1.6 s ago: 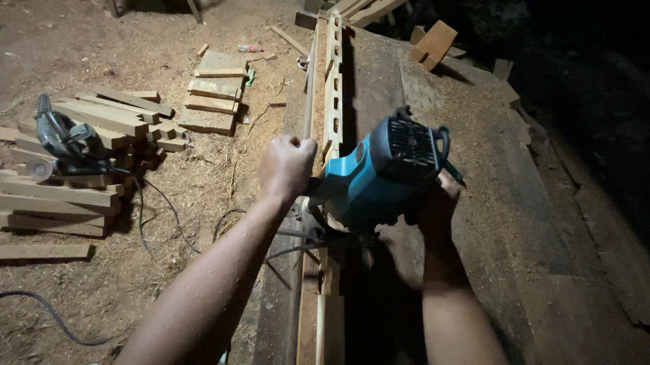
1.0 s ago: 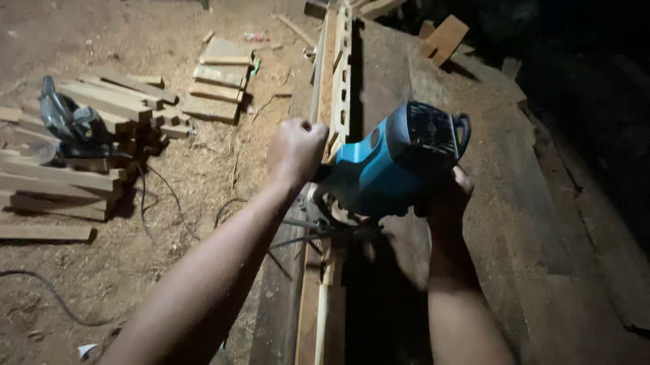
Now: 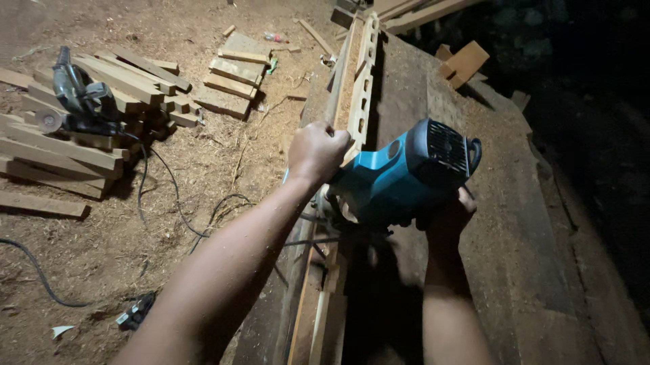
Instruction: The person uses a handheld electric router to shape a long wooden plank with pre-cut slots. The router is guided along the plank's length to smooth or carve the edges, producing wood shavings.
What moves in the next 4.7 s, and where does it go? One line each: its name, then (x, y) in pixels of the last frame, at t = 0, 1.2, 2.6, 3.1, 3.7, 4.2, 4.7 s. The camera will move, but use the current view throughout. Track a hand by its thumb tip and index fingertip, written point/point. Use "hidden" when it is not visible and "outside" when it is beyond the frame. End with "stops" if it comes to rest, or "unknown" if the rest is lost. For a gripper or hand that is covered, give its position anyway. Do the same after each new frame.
teal electric router: (398, 180) (402, 183) (394, 182) (391, 182) (408, 177) (405, 169) (400, 172)
left hand: (343, 132)/(333, 141) (342, 134)/(335, 142) (335, 135)/(328, 143) (333, 137)/(326, 145) (352, 125)/(335, 124) (346, 124)/(336, 132) (346, 127)/(337, 134)
right hand: (454, 179)/(438, 189) (453, 182)/(437, 194) (440, 183)/(430, 190) (435, 185)/(428, 186) (458, 188)/(442, 185) (458, 180)/(439, 189) (456, 181)/(436, 186)

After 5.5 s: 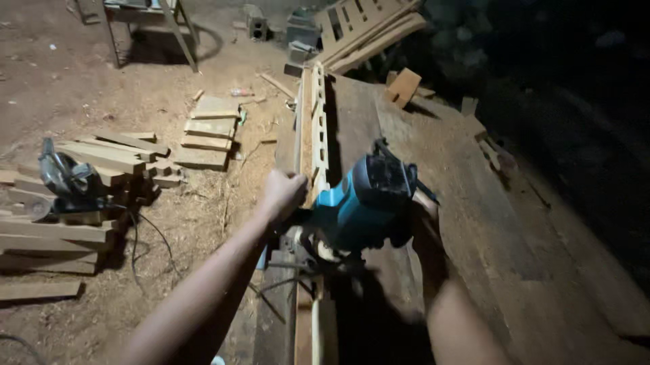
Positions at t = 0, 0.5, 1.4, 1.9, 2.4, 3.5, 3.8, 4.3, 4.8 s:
teal electric router: (360, 208) (350, 213) (352, 214) (347, 205) (351, 211) (361, 197) stops
left hand: (300, 172)/(302, 184) (296, 177)/(299, 188) (295, 178)/(298, 188) (292, 182)/(290, 184) (295, 176)/(298, 187) (300, 174)/(294, 175) (296, 161)/(289, 173) (294, 164)/(290, 175) (292, 167)/(289, 179)
right hand: (409, 191)/(399, 193) (397, 191)/(394, 195) (397, 189)/(397, 197) (395, 189)/(397, 199) (395, 188)/(398, 199) (399, 190)/(395, 194) (410, 188)/(401, 198) (409, 189)/(400, 192) (404, 191)/(398, 195)

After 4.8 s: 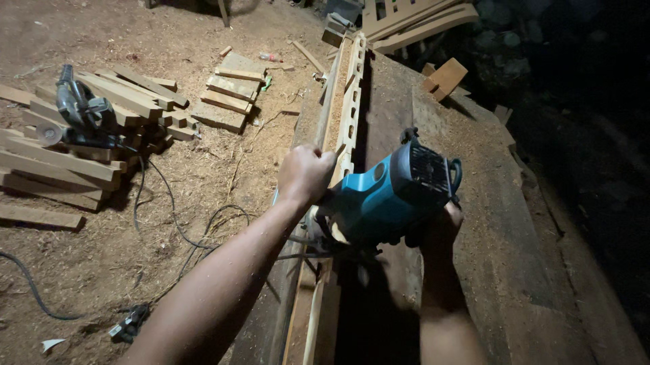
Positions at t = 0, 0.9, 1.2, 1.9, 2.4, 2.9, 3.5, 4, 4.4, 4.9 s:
teal electric router: (389, 199) (394, 201) (383, 202) (381, 191) (387, 194) (384, 188) (380, 195) (376, 202) (379, 201) (383, 194)
right hand: (436, 196)/(427, 200) (442, 201)/(432, 209) (435, 205)/(426, 211) (435, 199)/(424, 208) (431, 205)/(420, 212) (432, 204)/(421, 215) (432, 207)/(422, 217) (429, 208)/(420, 216) (425, 209)/(416, 224) (431, 199)/(421, 208)

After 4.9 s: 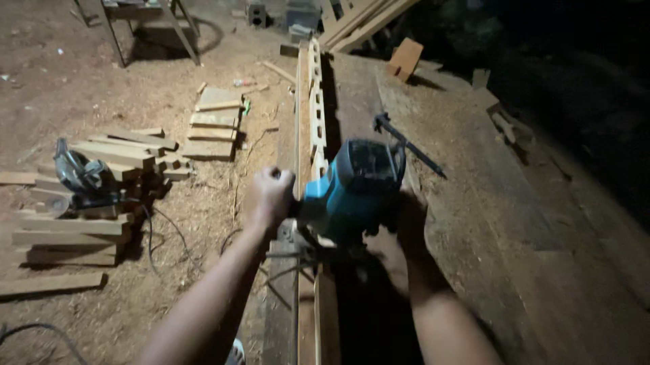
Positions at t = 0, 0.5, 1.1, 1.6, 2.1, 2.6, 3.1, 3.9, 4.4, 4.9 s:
teal electric router: (350, 196) (354, 196) (353, 193) (348, 183) (350, 186) (353, 188) (350, 192) (345, 221) (330, 230) (347, 186)
black claw hammer: (408, 145) (408, 145) (408, 145) (408, 145) (408, 145) (408, 145) (408, 145) (395, 150) (395, 208) (502, 323)
left hand: (288, 171)/(284, 181) (290, 175)/(283, 181) (288, 174)/(284, 177) (283, 169)/(279, 180) (284, 166)/(281, 179) (286, 166)/(282, 182) (286, 171)/(280, 183) (259, 168)/(253, 173) (283, 154)/(273, 159) (281, 169)/(274, 166)
right hand: (402, 189)/(394, 199) (405, 195)/(398, 205) (403, 193)/(394, 199) (414, 186)/(402, 193) (392, 246)/(387, 255) (406, 185)/(394, 196) (404, 190)/(392, 201) (416, 189)/(428, 173) (405, 249)/(409, 237) (432, 350)/(430, 349)

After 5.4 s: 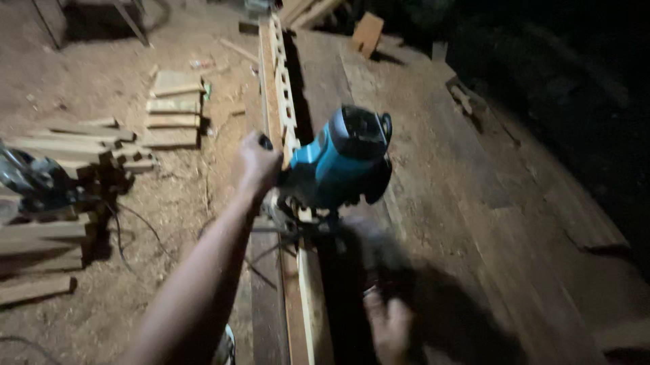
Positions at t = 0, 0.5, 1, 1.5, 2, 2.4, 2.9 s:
black claw hammer: (368, 259) (345, 271) (394, 272) (392, 247) stops
right hand: (371, 292)/(371, 304) (344, 293)/(356, 299) (375, 288)/(388, 285) (396, 156)/(384, 167) (394, 156)/(380, 173) (394, 154)/(381, 161) (395, 155)/(386, 171)

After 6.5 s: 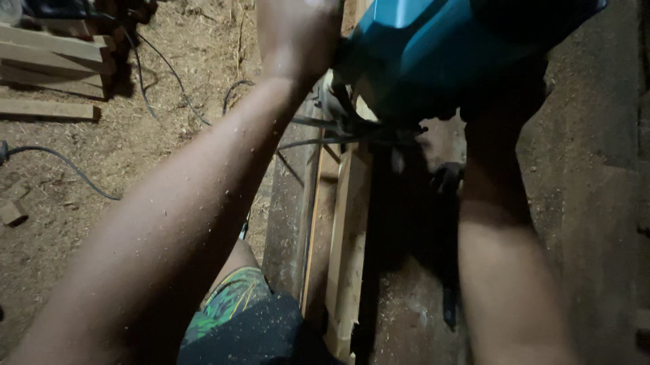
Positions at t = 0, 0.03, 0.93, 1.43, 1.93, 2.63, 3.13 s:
teal electric router: (437, 56) (437, 55) (456, 36) (460, 34) (448, 36) (452, 35) (445, 40)
right hand: (489, 66)/(519, 44) (491, 64)/(517, 43) (522, 50)/(537, 27) (544, 52)/(540, 30) (526, 55)/(507, 40) (524, 54)/(496, 47) (525, 54)/(486, 86)

